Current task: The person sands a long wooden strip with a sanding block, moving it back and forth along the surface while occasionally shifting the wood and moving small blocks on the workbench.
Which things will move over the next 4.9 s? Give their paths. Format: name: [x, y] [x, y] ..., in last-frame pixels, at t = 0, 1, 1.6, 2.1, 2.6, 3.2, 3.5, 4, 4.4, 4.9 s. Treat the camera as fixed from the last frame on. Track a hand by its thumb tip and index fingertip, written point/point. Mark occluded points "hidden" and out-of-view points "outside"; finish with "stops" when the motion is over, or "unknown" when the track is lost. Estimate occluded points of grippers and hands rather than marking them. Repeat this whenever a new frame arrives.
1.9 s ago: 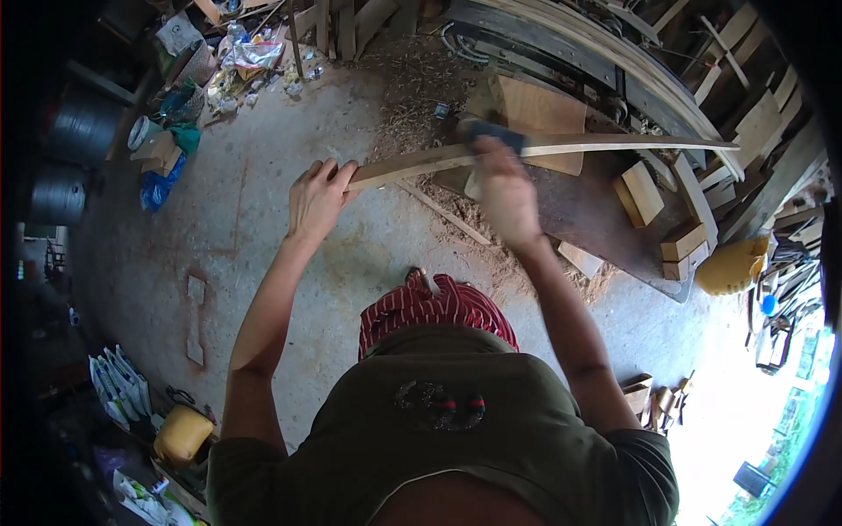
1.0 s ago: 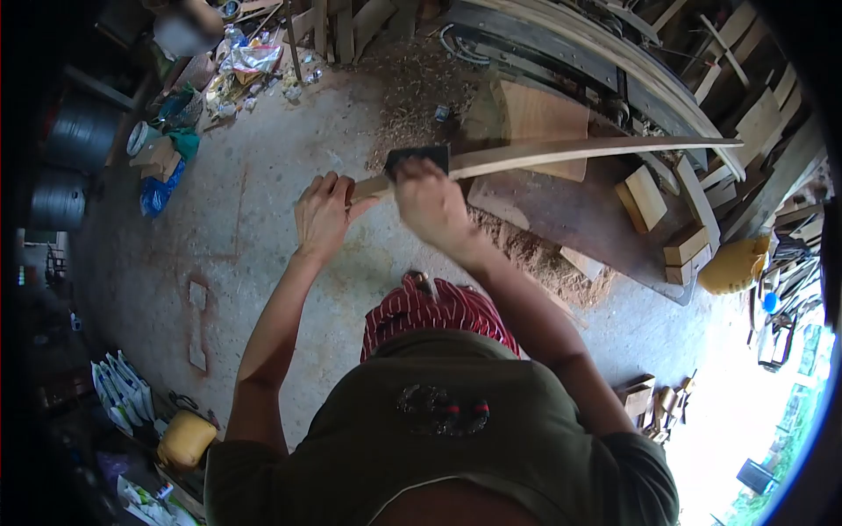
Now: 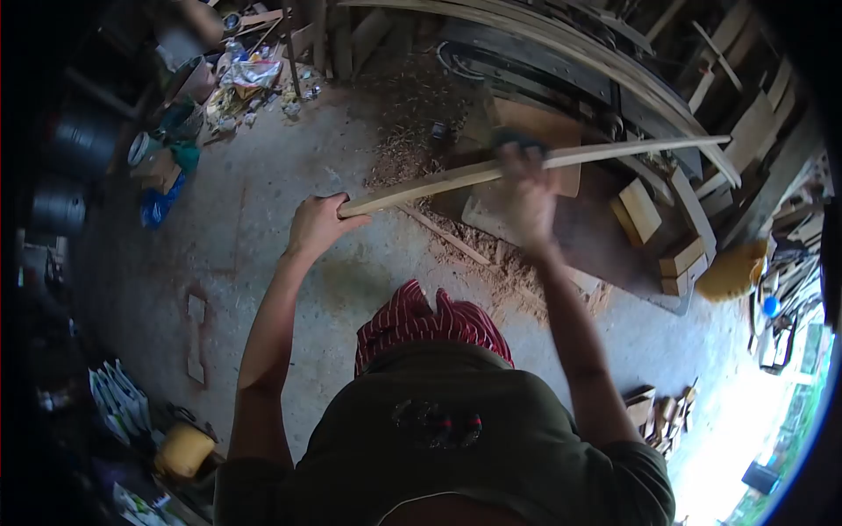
long pale wooden strip: [539, 160] [561, 164] [526, 180] [518, 182] [517, 182] [513, 169] [489, 178] [511, 167] [533, 159] [553, 147]
dark sanding block: [520, 145] [540, 161] [551, 168] [551, 176] [543, 170] [546, 157] [410, 201] [360, 215] [564, 150] [596, 135]
left hand: [366, 215]/[340, 213] [377, 229]/[356, 227] [366, 236]/[357, 227] [359, 242]/[357, 225] [378, 243]/[360, 227] [375, 240]/[373, 239] [358, 235]/[363, 232] [326, 225]/[345, 228] [346, 216]/[340, 205] [409, 211]/[416, 188]
right hand: [509, 175]/[503, 160] [502, 186]/[511, 161] [521, 188]/[523, 166] [525, 199]/[522, 176] [529, 192]/[526, 171] [528, 183]/[525, 161] [422, 226]/[406, 203] [382, 242]/[357, 217] [541, 171]/[539, 151] [578, 150]/[575, 131]

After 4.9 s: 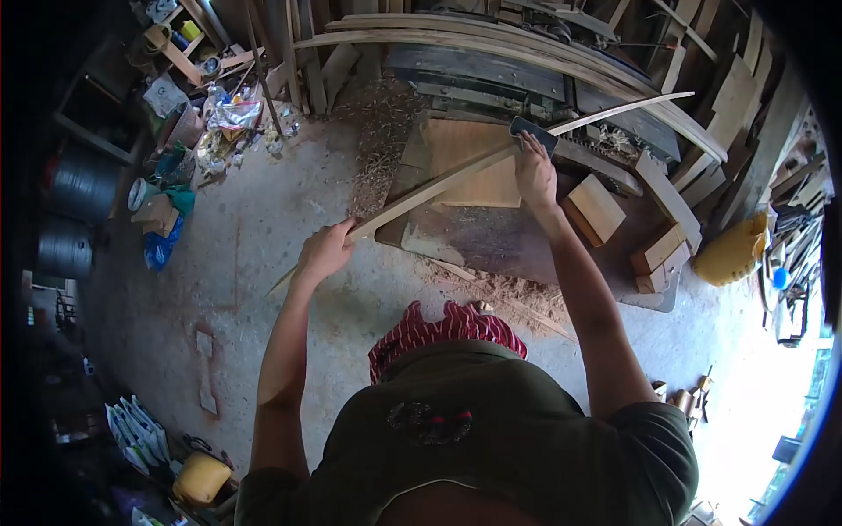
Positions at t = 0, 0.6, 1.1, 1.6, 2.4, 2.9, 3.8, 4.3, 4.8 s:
dark sanding block: [533, 138] [533, 130] [540, 124] [553, 121] [538, 127] [550, 122] [553, 130] [535, 130] [495, 143]
left hand: [349, 245]/[355, 223] [351, 242]/[358, 220] [342, 250]/[348, 227] [341, 248]/[345, 224] [337, 242]/[342, 218] [339, 247]/[346, 225] [332, 237]/[346, 211] stops
right hand: [515, 158]/[510, 139] [515, 155]/[512, 134] [521, 145]/[516, 128] [536, 142]/[536, 122] [532, 148]/[525, 130] [534, 140]/[529, 122] [536, 145]/[533, 125] [528, 152]/[522, 135] [502, 163]/[490, 142]

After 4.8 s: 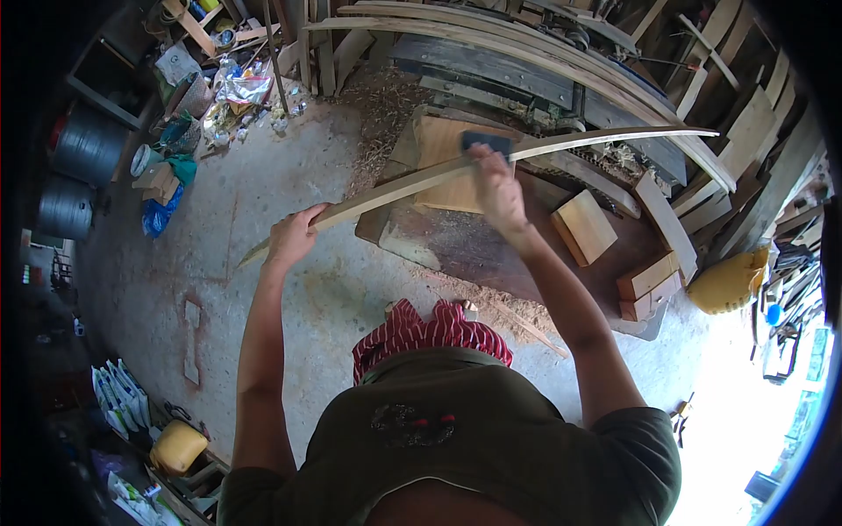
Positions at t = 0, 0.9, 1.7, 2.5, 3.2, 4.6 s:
dark sanding block: [487, 147] [529, 141] [570, 131] [467, 161] [429, 172] [507, 133]
left hand: [312, 230]/[330, 204] [335, 223]/[329, 204] [347, 220]/[323, 206] [345, 238]/[345, 232] [334, 232]/[328, 212] [349, 228]/[343, 220]
right hand: [492, 169]/[481, 146] [519, 161]/[516, 143] [552, 140]/[551, 139] [464, 193]/[452, 165] [426, 204]/[415, 178] [492, 158]/[494, 140]

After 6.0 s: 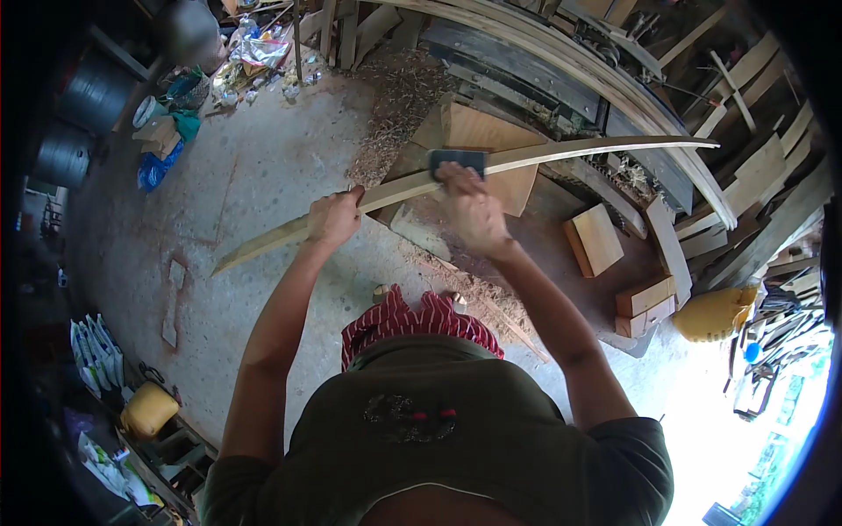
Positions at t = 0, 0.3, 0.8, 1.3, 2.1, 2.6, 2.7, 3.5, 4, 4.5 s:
long pale wooden strip: [454, 172] [460, 172] [466, 172] [504, 170] [522, 170] [532, 168] [532, 167] [521, 162] [493, 162] [523, 165]
dark sanding block: [458, 164] [488, 156] [543, 146] [575, 163] [485, 158] [620, 171] [620, 172] [615, 161] [619, 163] [606, 154]
left hand: [353, 212]/[358, 196] [355, 215]/[357, 197] [376, 211]/[360, 197] [371, 186]/[357, 173] [374, 191]/[365, 166] [371, 183]/[369, 158] [378, 172]/[375, 147] [372, 187]/[362, 180] [369, 176]/[355, 164] [369, 183]/[355, 171]
right hand: [461, 188]/[457, 164] [465, 187]/[464, 162] [523, 162]/[526, 145] [549, 172]/[552, 156] [483, 181]/[480, 161] [606, 173]/[606, 160] [606, 174]/[605, 162] [593, 164]/[598, 154] [604, 172]/[608, 150] [587, 169]/[589, 151]

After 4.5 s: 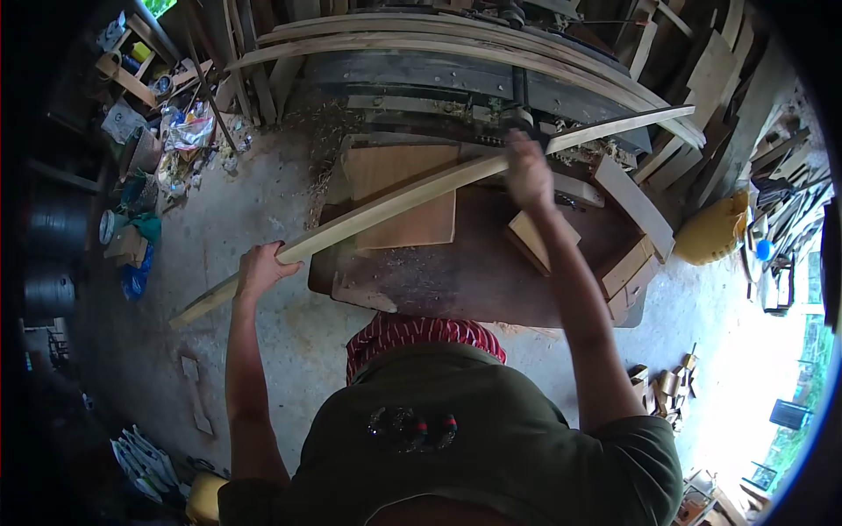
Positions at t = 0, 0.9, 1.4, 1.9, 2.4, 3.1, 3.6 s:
long pale wooden strip: [441, 184] [391, 210] [430, 193] [409, 213] [383, 231] [383, 232] [412, 213]
dark sanding block: [526, 137] [499, 153] [460, 158] [388, 207] [339, 242] [360, 223] [357, 226]
left hand: [298, 264]/[283, 257] [272, 261]/[272, 241] [309, 259]/[294, 234] [329, 279]/[304, 275] [330, 281]/[299, 277] [317, 273]/[308, 265] [322, 271]/[309, 265]
right hand: [510, 162]/[506, 141] [486, 181]/[479, 162] [464, 187]/[449, 165] [402, 238]/[378, 216] [347, 267]/[330, 245] [370, 258]/[350, 237] [365, 267]/[348, 244]

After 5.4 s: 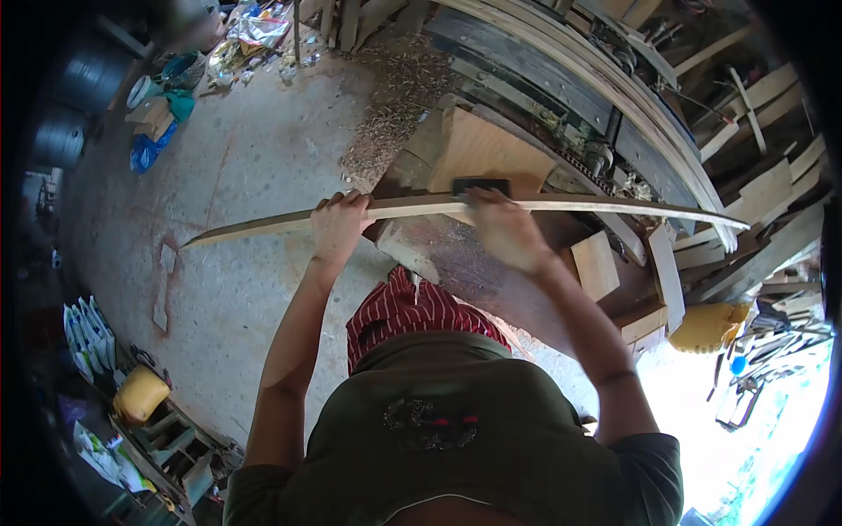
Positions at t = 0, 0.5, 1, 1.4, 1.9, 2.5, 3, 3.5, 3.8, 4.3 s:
long pale wooden strip: [460, 204] [465, 202] [460, 202] [484, 197] [438, 193] [428, 190] [414, 187] [378, 200] [380, 198] [394, 196]
dark sanding block: [482, 189] [479, 192] [488, 188] [454, 186] [580, 178] [579, 180] [579, 177] [397, 184] [344, 189] [353, 186]
left hand: [372, 218]/[363, 205] [369, 218]/[364, 203] [369, 218]/[362, 204] [360, 218]/[349, 205] [306, 219]/[290, 210] [229, 244]/[201, 242] [203, 204]/[211, 208] [208, 214]/[211, 220] stops
right hand: [462, 219]/[454, 197] [486, 223]/[474, 203] [480, 211]/[470, 200] [463, 220]/[449, 199] [560, 202]/[565, 179] [564, 202]/[566, 178] [562, 200]/[562, 179] [396, 224]/[387, 193] [347, 224]/[342, 194] [351, 236]/[353, 208]

